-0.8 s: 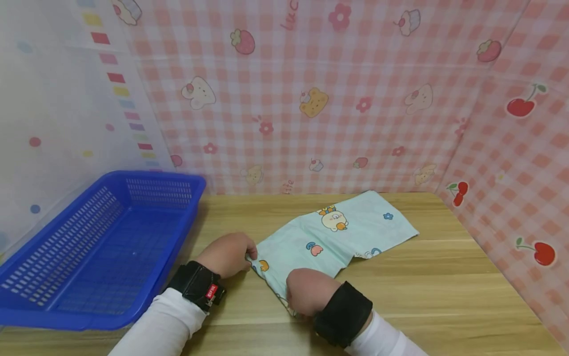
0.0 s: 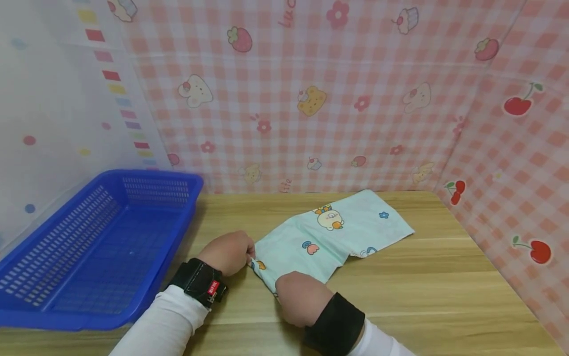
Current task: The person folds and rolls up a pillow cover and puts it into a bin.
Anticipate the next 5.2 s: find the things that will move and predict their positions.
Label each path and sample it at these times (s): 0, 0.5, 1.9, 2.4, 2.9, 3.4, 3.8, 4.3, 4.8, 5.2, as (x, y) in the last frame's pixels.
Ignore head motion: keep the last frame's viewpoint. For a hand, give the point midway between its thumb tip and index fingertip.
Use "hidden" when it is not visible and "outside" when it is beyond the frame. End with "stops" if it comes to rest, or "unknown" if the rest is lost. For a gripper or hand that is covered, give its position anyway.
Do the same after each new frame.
right hand: (286, 300) (274, 306) (279, 308) (281, 305) (284, 303) (284, 300) (284, 303) (288, 299) stops

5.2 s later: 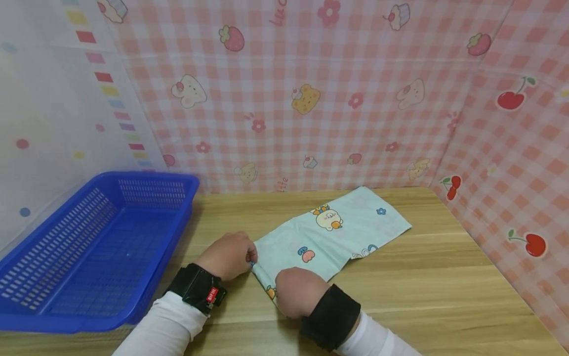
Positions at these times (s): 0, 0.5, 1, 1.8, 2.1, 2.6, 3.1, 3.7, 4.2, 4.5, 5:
left hand: (252, 262) (254, 262) (254, 262) (253, 260) (252, 259) (252, 258) (253, 257) (250, 256) (249, 253) stops

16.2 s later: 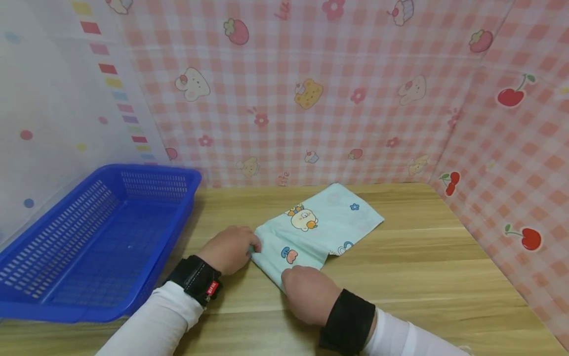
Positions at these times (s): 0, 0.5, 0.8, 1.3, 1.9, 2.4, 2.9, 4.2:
left hand: (254, 250) (256, 247) (259, 245) (259, 252) (263, 254) (267, 251) (266, 256) (260, 259)
right hand: (287, 287) (293, 282) (296, 281) (296, 283) (296, 284) (300, 278) (297, 276) (277, 292)

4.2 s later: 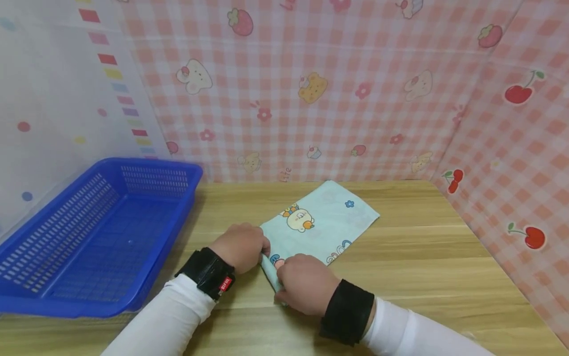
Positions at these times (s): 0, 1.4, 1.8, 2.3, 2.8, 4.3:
left hand: (262, 255) (266, 261) (266, 260) (273, 256) (272, 255) (279, 249)
right hand: (279, 289) (273, 276) (278, 271) (285, 268) (285, 267) (290, 266)

